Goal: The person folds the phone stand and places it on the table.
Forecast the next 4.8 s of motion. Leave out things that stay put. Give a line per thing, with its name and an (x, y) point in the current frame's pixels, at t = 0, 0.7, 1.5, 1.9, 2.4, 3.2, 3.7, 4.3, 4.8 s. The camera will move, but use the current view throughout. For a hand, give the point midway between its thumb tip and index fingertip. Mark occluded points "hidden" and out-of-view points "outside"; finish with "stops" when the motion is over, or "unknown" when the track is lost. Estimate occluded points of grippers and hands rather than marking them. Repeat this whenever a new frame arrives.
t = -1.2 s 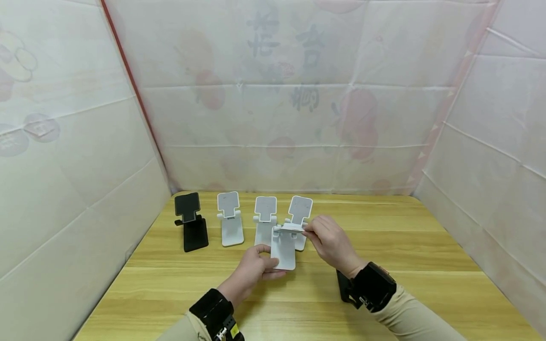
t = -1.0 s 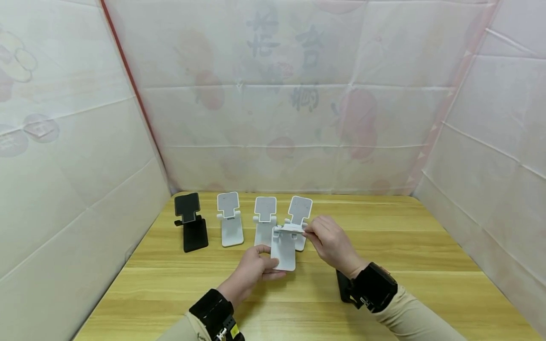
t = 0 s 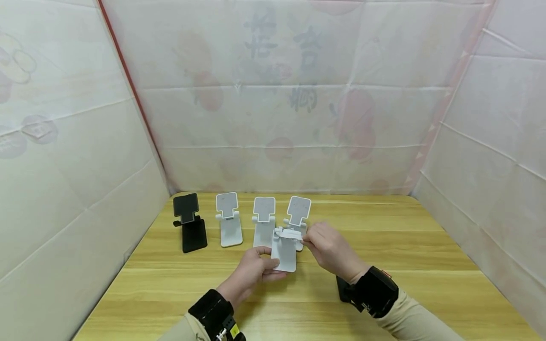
left hand: (274, 261) (275, 259) (278, 255) (278, 253) (278, 253) (279, 244) (278, 245) (279, 251) (279, 256)
right hand: (300, 243) (297, 251) (297, 254) (297, 255) (297, 255) (297, 257) (298, 250) (295, 252) (296, 259)

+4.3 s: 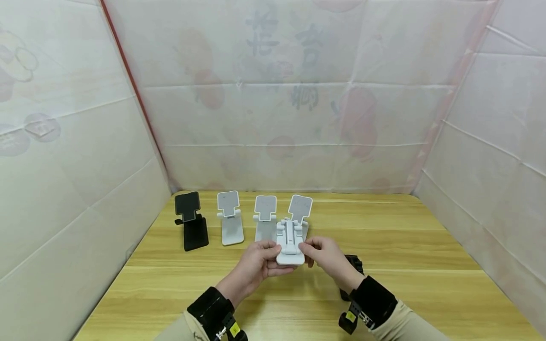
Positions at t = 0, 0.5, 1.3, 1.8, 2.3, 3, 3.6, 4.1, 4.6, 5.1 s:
white folding phone stand: (289, 242) (291, 248) (298, 255) (308, 264) (306, 267) stops
left hand: (280, 250) (281, 255) (280, 259) (268, 264) (264, 275) (260, 281) stops
right hand: (296, 251) (297, 258) (304, 261) (314, 271) (312, 274) (319, 272) (320, 247) (314, 228) (303, 222) (300, 221)

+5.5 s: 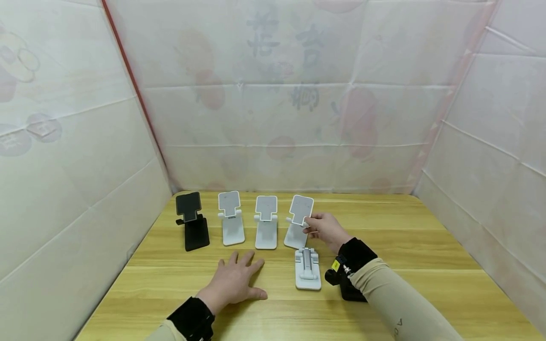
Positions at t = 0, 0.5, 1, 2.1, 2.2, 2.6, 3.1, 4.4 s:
white folding phone stand: (299, 223) (301, 222) (306, 220) (311, 217) (309, 217) (300, 217) (293, 218) (295, 228)
right hand: (302, 221) (304, 219) (311, 219) (318, 219) (316, 219) (308, 221) (302, 222) (308, 234)

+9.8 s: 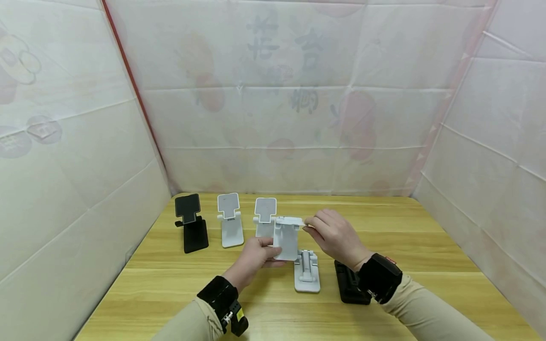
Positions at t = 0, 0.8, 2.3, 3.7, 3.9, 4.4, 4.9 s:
white folding phone stand: (287, 238) (287, 239) (289, 231) (284, 235) (282, 242) (273, 260) (269, 267)
left hand: (279, 249) (279, 250) (282, 240) (275, 243) (272, 250) (263, 268) (259, 275)
right hand: (301, 229) (302, 234) (302, 243) (294, 253) (298, 250) (303, 244) (306, 238)

